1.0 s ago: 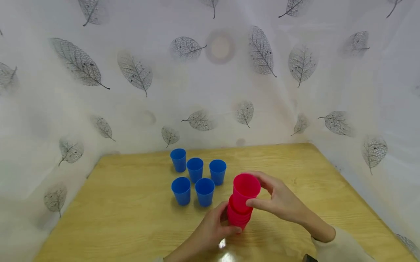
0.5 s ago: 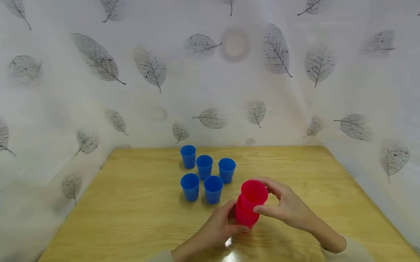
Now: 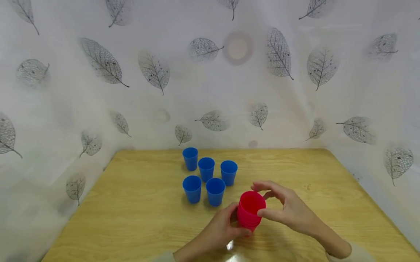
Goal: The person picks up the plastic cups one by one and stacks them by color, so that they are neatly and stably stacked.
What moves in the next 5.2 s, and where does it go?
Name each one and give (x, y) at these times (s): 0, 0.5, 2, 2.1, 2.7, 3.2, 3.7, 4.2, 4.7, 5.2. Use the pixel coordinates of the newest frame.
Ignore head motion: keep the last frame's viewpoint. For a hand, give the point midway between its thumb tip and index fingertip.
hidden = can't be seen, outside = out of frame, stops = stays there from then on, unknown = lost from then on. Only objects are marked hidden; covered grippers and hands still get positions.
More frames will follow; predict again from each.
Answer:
red plastic cup: (251, 207) (251, 207) (252, 208) (253, 208) (259, 202) (268, 190) (278, 176) (286, 161) (294, 150) (296, 147)
stack of red plastic cups: (249, 218) (249, 218) (250, 220) (251, 220) (256, 214) (265, 202) (275, 188) (283, 172) (291, 160) (292, 158)
left hand: (251, 219) (250, 220) (184, 190) (186, 189) (192, 185) stops
right hand: (255, 198) (256, 203) (249, 217) (249, 218) (252, 214) (262, 200) (272, 186) (280, 172) (288, 159) (299, 156)

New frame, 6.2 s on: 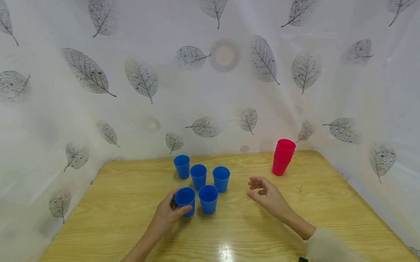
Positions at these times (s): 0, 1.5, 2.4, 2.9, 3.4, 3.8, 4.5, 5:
blue plastic cup: (186, 202) (187, 209) (188, 210) (193, 213) (196, 215) (203, 214) (208, 193) (231, 186)
blue plastic cup: (208, 199) (209, 199) (220, 206) (235, 212) (245, 217) (249, 219) stops
left hand: (187, 198) (188, 206) (189, 208) (194, 211) (198, 212) (205, 210) (210, 188) (233, 182)
right hand: (248, 186) (210, 199) (218, 205) (234, 211) (243, 215) (247, 217) stops

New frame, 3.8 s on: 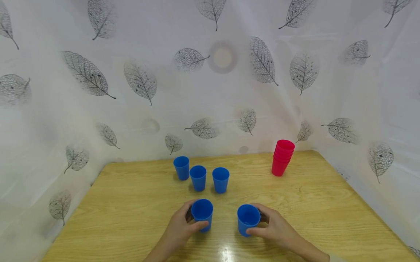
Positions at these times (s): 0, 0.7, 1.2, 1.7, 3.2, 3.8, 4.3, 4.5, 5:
blue plastic cup: (202, 215) (207, 194) (229, 187) (247, 201) (249, 217) stops
left hand: (204, 211) (209, 189) (232, 183) (250, 195) (215, 182) (218, 177) stops

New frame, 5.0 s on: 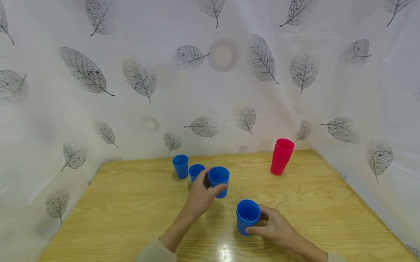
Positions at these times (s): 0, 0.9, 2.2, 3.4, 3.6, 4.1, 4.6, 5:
blue plastic cup: (219, 182) (244, 190) (249, 213) stops
blue plastic cup: (196, 172) (196, 172) (196, 172) (196, 172) (197, 177) (197, 177) (203, 176) (217, 178)
left hand: (220, 177) (246, 184) (231, 188) (193, 175) (194, 173) (196, 172) (204, 171) (218, 173)

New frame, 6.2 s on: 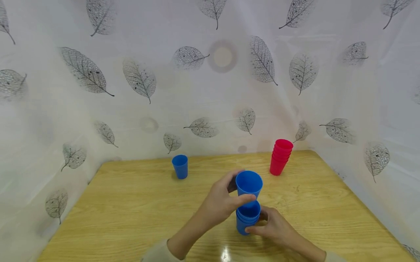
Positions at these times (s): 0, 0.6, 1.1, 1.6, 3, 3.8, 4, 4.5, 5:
blue plastic cup: (249, 188) (252, 198) (250, 208) stops
blue plastic cup: (180, 167) (180, 167) (180, 167) (180, 167) (180, 167) (182, 169) (185, 171) (203, 171) (228, 176)
left hand: (250, 182) (254, 193) (240, 187) (193, 172) (180, 162) (183, 164) (186, 165) (204, 166) (230, 170)

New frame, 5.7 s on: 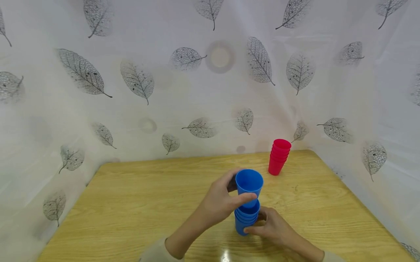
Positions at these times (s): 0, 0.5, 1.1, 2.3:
blue plastic cup: (247, 221) (247, 221) (247, 221) (241, 214)
blue plastic cup: (247, 217) (247, 217) (247, 217) (242, 210)
blue plastic cup: (249, 187) (251, 192) (249, 200) (243, 196)
left hand: (252, 182) (253, 187) (253, 192) (195, 193)

